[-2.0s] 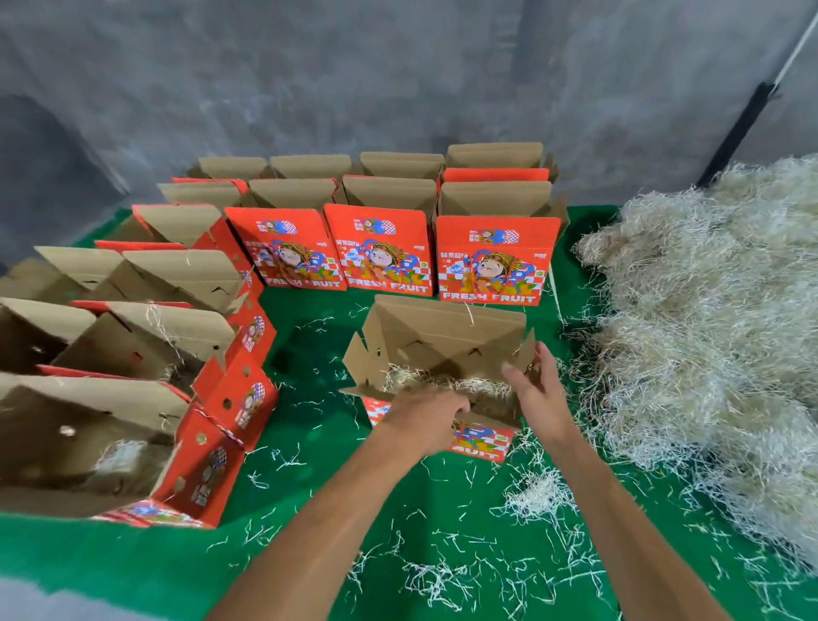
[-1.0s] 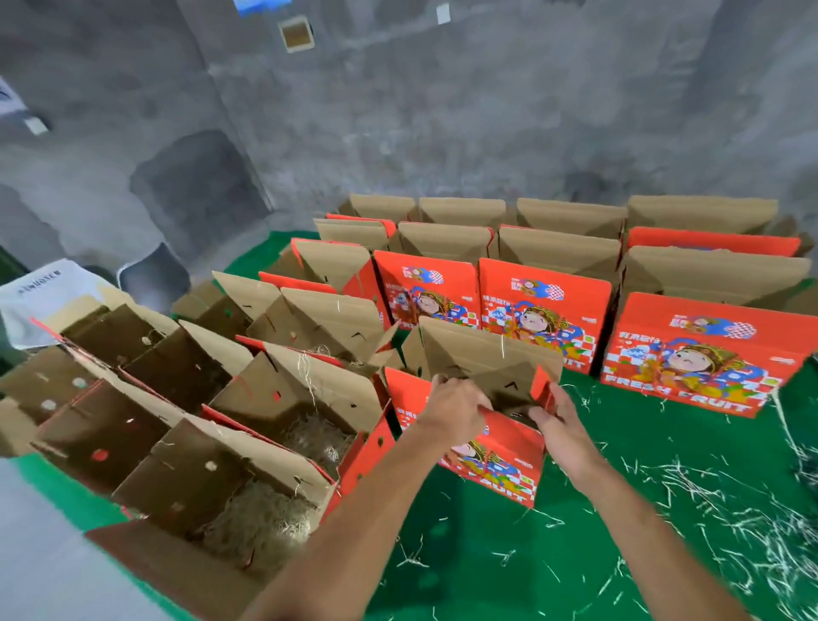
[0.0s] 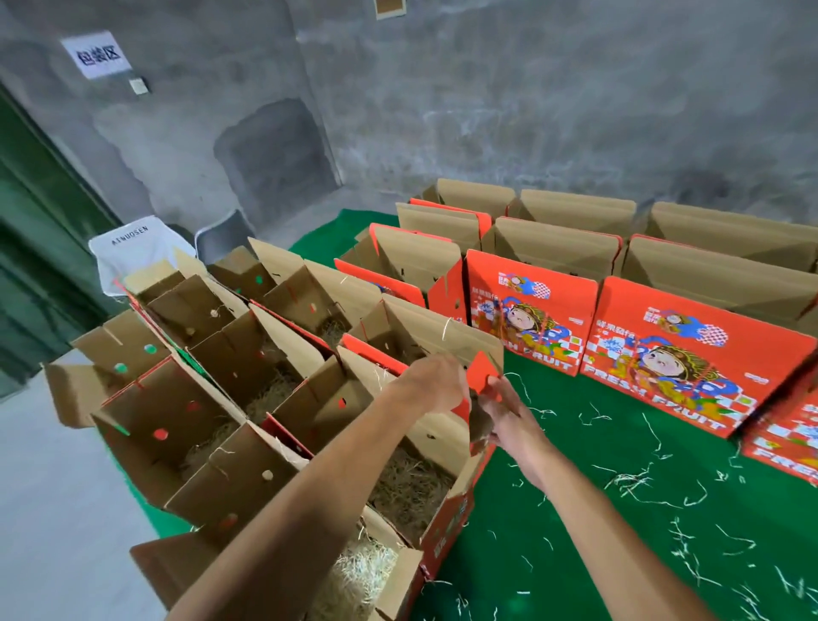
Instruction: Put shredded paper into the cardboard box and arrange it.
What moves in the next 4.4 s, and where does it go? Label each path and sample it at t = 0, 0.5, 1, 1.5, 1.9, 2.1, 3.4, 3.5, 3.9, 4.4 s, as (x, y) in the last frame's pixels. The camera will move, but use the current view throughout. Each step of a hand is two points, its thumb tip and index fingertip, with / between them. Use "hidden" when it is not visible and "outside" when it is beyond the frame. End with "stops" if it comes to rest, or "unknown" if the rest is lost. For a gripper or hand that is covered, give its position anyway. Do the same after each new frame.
red cardboard fruit box: (406, 274) (406, 274) (405, 277) (446, 304) (573, 388) (664, 457) outside outside outside outside
left hand: (447, 384)/(462, 400) (454, 322)/(464, 329) (436, 288)/(429, 280) (488, 318)/(481, 305) (671, 414)/(664, 403) outside outside outside outside outside
right hand: (483, 393)/(486, 373) (498, 363)/(488, 359) (487, 315)/(477, 311) (514, 328)/(508, 324) (687, 393)/(674, 394) outside outside outside outside outside

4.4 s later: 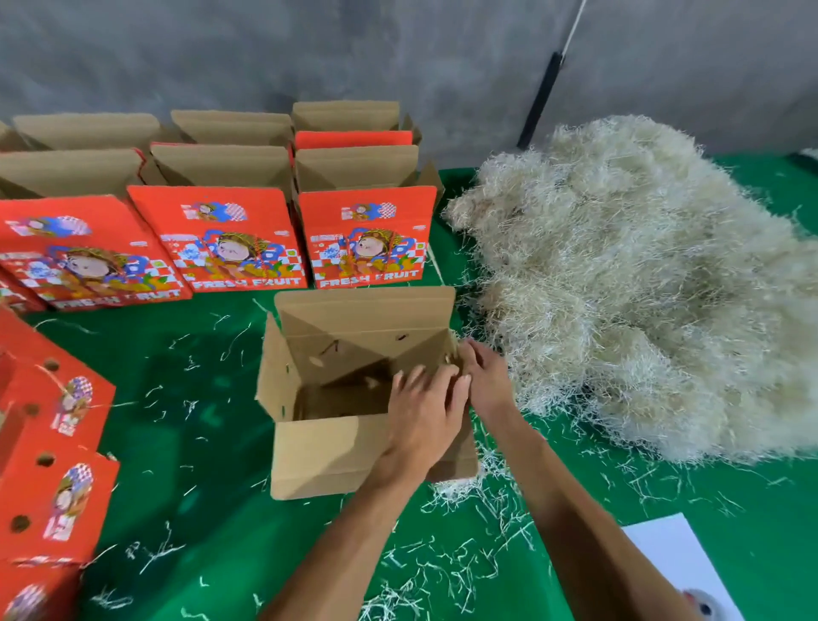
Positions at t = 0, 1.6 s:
red cardboard fruit box: (364, 391) (388, 358)
left hand: (462, 376)/(456, 381) (499, 240)/(509, 251)
right hand: (465, 345)/(457, 359) (552, 329)/(554, 330)

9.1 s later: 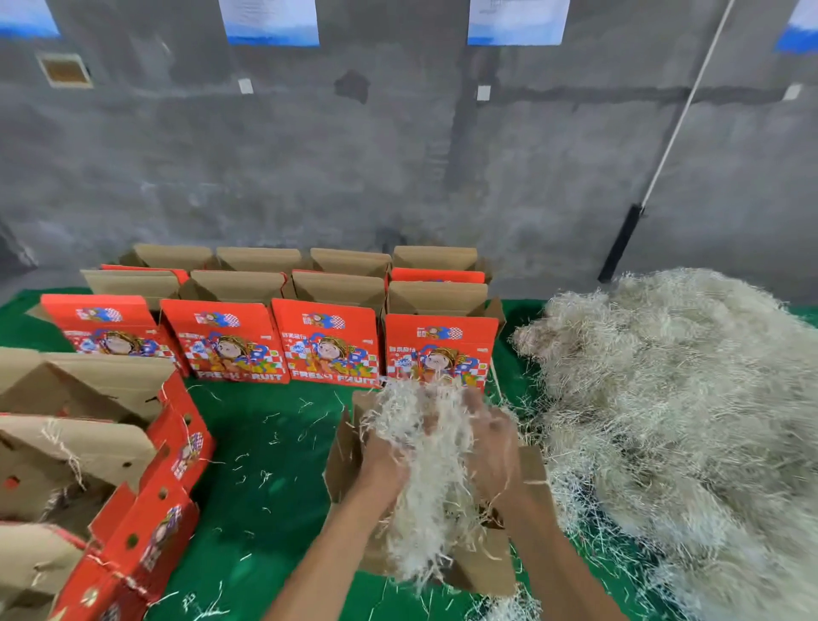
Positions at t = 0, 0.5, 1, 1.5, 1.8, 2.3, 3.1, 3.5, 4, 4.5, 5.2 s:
bunch of shredded paper: (428, 467) (413, 453) (427, 440) (433, 449) (455, 441) (438, 445) (436, 448) (435, 465) (423, 440) (439, 469) (448, 465)
right hand: (482, 387)/(468, 420) (516, 360)/(521, 406) unknown

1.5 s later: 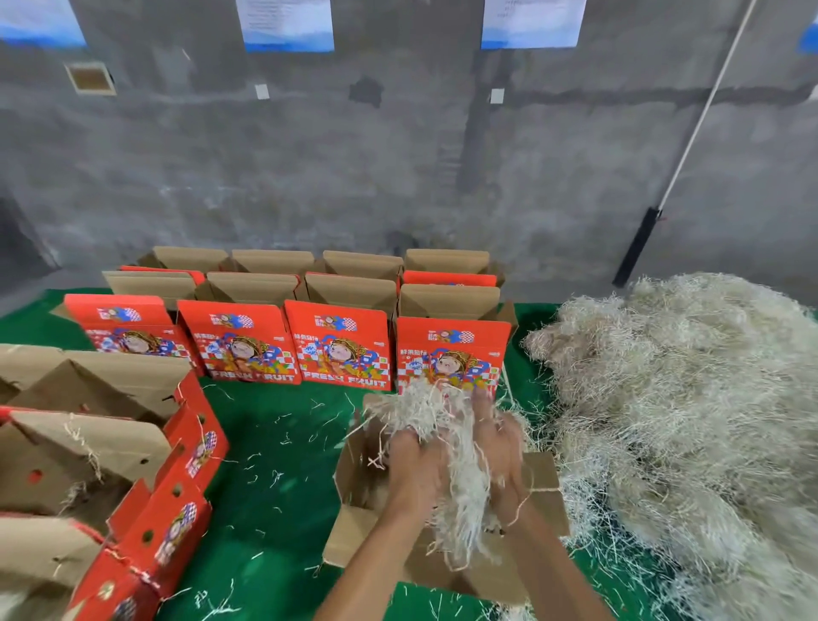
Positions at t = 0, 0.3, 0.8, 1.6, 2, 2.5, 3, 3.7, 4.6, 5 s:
bunch of shredded paper: (444, 455) (466, 447) (449, 451) (447, 454) (446, 471) (434, 445) (449, 475) (458, 472) (435, 461) (439, 477)
left hand: (438, 441)/(438, 450) (366, 382)/(367, 408) (368, 401)/(357, 423) (395, 401)/(380, 393) (418, 421)/(393, 410) (397, 446)/(399, 442) (411, 457)/(385, 428) (410, 437)/(375, 436) (374, 429)/(379, 430) (380, 473)/(364, 449)
right hand: (480, 384)/(467, 422) (548, 377)/(532, 403) (547, 371)/(544, 421) (543, 381)/(516, 384) (531, 383)/(515, 428) (445, 427)/(469, 437) (517, 464)/(510, 441) (535, 429)/(550, 449) (536, 422)/(522, 455) (494, 452)/(493, 456)

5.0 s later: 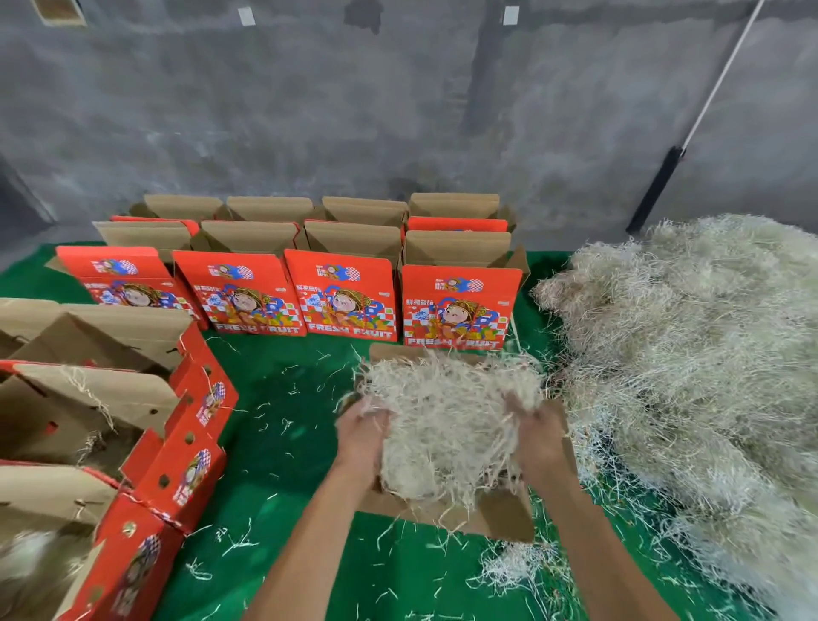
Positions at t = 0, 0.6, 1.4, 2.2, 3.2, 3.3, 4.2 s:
bunch of shredded paper: (447, 425) (435, 425) (449, 410) (439, 443) (454, 428) stops
left hand: (388, 421)/(371, 398) (418, 440)/(396, 406) (392, 433)/(383, 435) (469, 417)/(443, 398) (441, 440)/(433, 403) (457, 452)/(439, 417) (422, 445)/(429, 429)
right hand: (504, 401)/(502, 404) (430, 437)/(455, 406) (497, 400)/(513, 392) (472, 390)/(467, 414) (468, 383)/(483, 392) (476, 377)/(480, 379) (467, 406)/(481, 419)

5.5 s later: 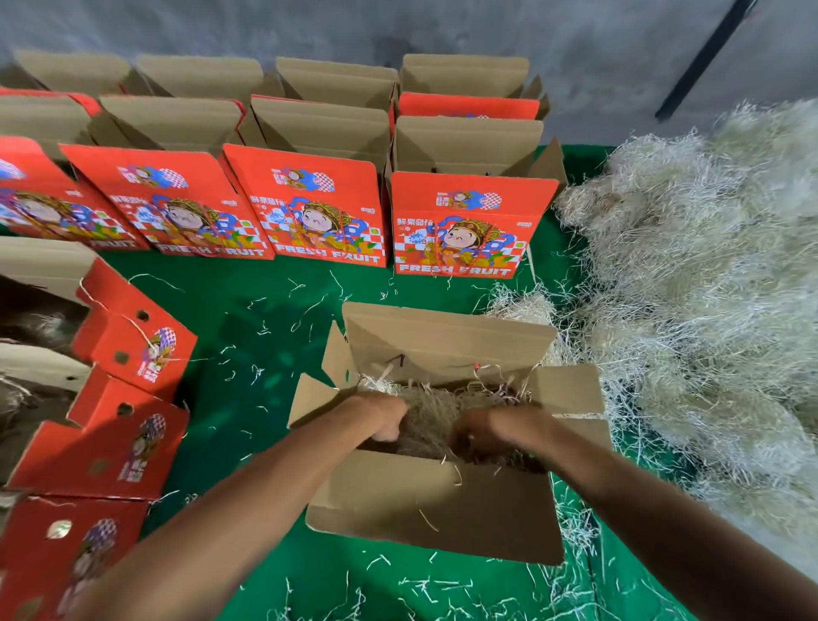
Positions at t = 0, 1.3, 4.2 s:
left hand: (383, 427)/(383, 423) (419, 433)/(423, 426) (379, 454)/(370, 450)
right hand: (476, 454)/(457, 454) (471, 421)/(462, 411) (458, 461)/(456, 404)

